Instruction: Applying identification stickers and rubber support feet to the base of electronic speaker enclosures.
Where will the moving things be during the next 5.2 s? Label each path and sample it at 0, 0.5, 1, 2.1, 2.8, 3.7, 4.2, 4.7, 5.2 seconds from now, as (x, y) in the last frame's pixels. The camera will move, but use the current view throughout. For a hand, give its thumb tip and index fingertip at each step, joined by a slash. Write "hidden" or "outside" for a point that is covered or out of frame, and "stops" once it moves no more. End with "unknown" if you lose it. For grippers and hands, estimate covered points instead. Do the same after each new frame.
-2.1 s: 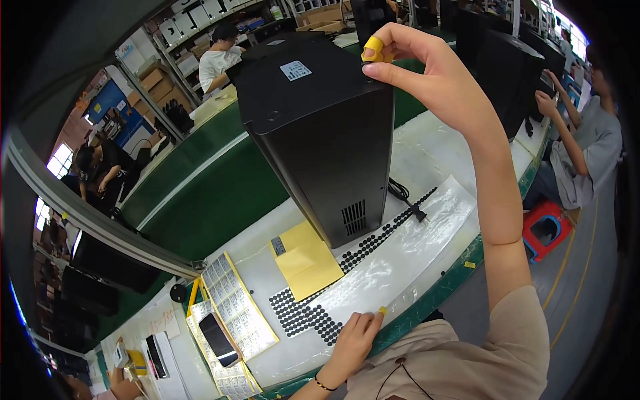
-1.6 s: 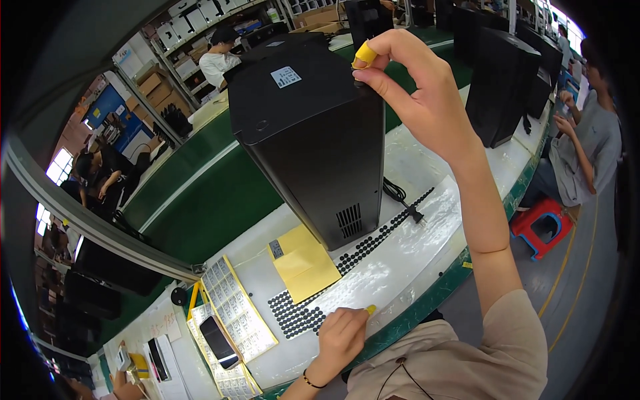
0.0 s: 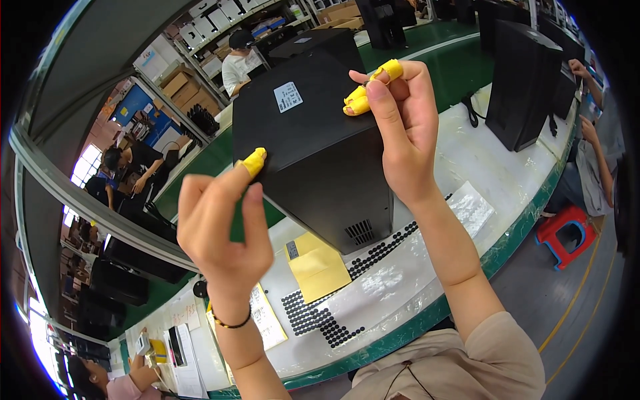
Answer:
black speaker enclosure: (320, 155) (308, 192) (315, 191) (314, 204) (342, 221) (343, 219) (314, 168) (306, 167) (264, 164)
round black rubber foot: (278, 230) (322, 346) stops
round black rubber foot: (372, 80) (444, 231) (444, 243) (449, 264) (354, 77) (315, 63) (298, 58) hidden hidden
left hand: (250, 187)/(247, 168) (194, 150)/(141, 126) (212, 120)/(151, 89) (210, 112)/(168, 79) (231, 133)/(232, 101) (227, 126)/(235, 104) (214, 106)/(209, 98) (327, 215)/(304, 210) (357, 217)/(371, 198)
right hand: (371, 88)/(374, 78) (431, 236)/(457, 217) (432, 257)/(445, 243) (426, 294)/(452, 260) (366, 82)/(370, 74) (338, 73)/(305, 40) (356, 64)/(340, 49) (336, 113)/(339, 72) (245, 149)/(248, 99)

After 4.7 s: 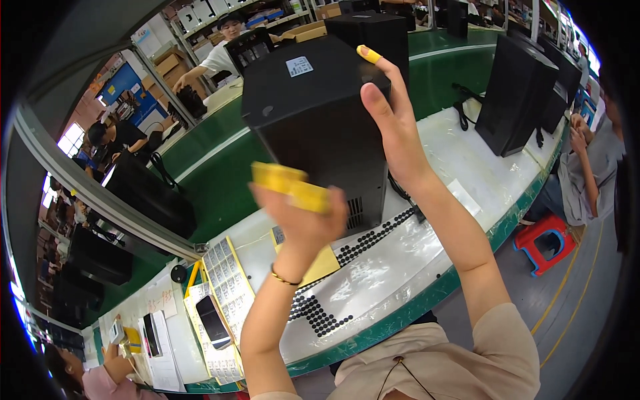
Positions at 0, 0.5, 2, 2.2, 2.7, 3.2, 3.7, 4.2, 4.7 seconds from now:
black speaker enclosure: (322, 135) (270, 135) (257, 117) stops
left hand: (330, 190)/(313, 179) (349, 203)/(365, 185) (376, 248)/(376, 230) (378, 252)/(378, 230) (374, 251)/(375, 226) (372, 253)/(375, 230) stops
right hand: (360, 87)/(360, 55) (262, 110)/(269, 65) (273, 94)/(285, 78) (257, 178)/(258, 167) (266, 220)/(265, 214) (268, 223)/(268, 220) (270, 227)/(268, 223) stops

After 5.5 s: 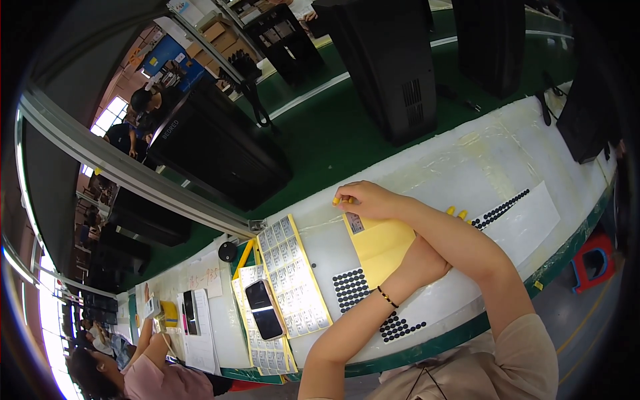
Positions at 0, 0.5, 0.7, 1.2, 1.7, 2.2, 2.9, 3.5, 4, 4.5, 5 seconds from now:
silver identification sticker: (355, 223) (355, 223) (355, 228) (356, 227) (356, 227) hidden hidden hidden hidden (374, 118) (368, 122)
right hand: (341, 209)/(340, 205) (342, 213)/(344, 211) (349, 220)/(349, 218) (359, 216)/(353, 211) (360, 213)/(354, 211) (347, 227)/(344, 224) (335, 230)/(332, 223) (329, 215)/(327, 209) (341, 170)/(340, 153) (377, 114)/(387, 92) (376, 117)/(383, 98)

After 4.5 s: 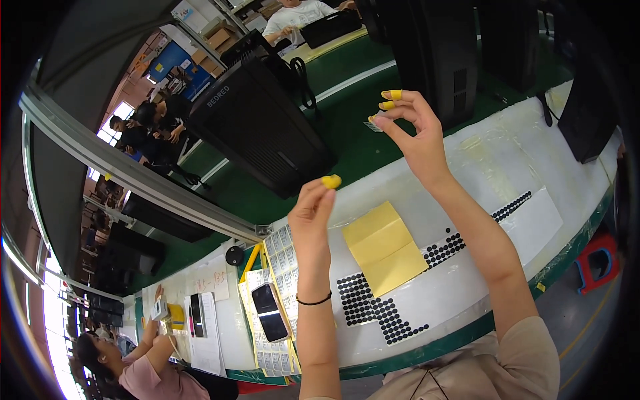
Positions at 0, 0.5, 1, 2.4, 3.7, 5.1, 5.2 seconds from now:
black speaker enclosure: (260, 126) (260, 126) (260, 126) (260, 126) (284, 101) (305, 187) (286, 175)
silver identification sticker: (374, 125) (370, 129) (370, 130) (378, 123) hidden (460, 114) (452, 115)
yellow sticker backing sheet: (385, 248) (385, 248) (385, 248) (397, 251) (344, 271) stops
left hand: (333, 195)/(332, 181) (312, 202)/(320, 179) (340, 219)/(345, 208) (367, 230)/(369, 202) (305, 199)/(297, 185) (271, 209)/(293, 185) (260, 219)/(283, 192)
right hand: (378, 121)/(387, 99) (377, 124)/(383, 105) (376, 126)/(383, 109) (387, 120)/(391, 104) (292, 33)/(336, 8) (470, 130)/(486, 106) (452, 127)/(474, 103)

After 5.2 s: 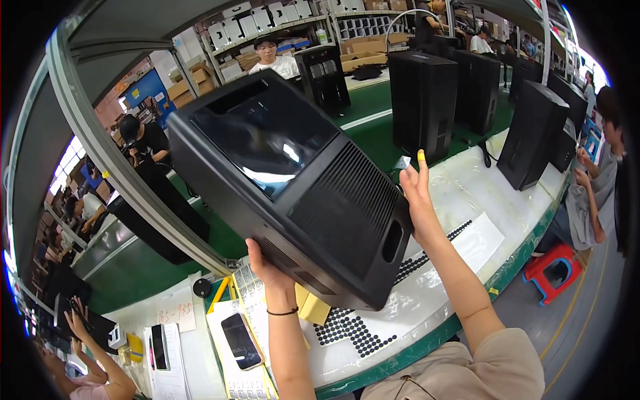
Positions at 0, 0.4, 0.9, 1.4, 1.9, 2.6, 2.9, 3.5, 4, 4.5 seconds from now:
black speaker enclosure: (295, 190) (322, 191) (361, 204) (376, 244) (387, 235) (375, 244) (380, 240) hidden hidden hidden
silver identification sticker: (402, 163) hidden hidden hidden (490, 177) (405, 249) stops
left hand: (242, 242)/(263, 222) (338, 290)/(295, 255) (350, 284)/(343, 261) (348, 307)/(323, 288) (405, 369)/(294, 320) (407, 376)/(290, 303) (412, 371)/(306, 292) unknown
right hand: (402, 171)/(419, 154) (362, 126)/(360, 119) (404, 112)/(387, 102) (389, 131)/(389, 114) (492, 192)/(547, 100) (429, 264)/(469, 129) (425, 259)/(452, 141) (427, 251)/(441, 159) (434, 247)/(450, 173) (445, 248)/(458, 181)

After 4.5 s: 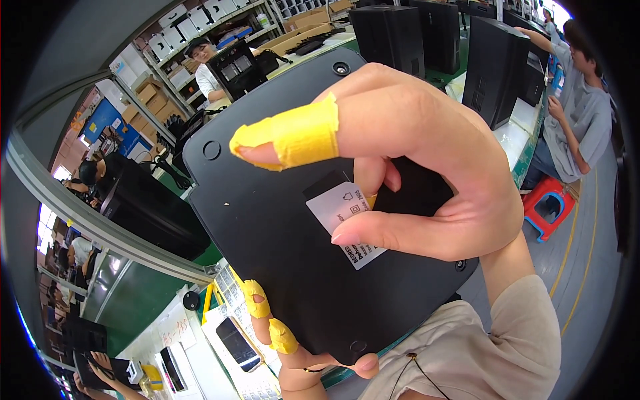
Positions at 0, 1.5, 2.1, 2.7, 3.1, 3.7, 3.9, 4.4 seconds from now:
black speaker enclosure: hidden (270, 188) (288, 151) (283, 144) stops
silver identification sticker: (347, 224) (249, 88) stops
round black rubber foot: hidden hidden hidden hidden hidden (363, 151) (310, 70) (287, 86)
right hand: (342, 233)/(307, 153) (401, 239)/(356, 137) (317, 96)/(311, 68) (351, 293)/(339, 290) (349, 300)/(338, 298) (360, 155)/(362, 138) (322, 76)/(324, 62) (302, 89)/(302, 75)

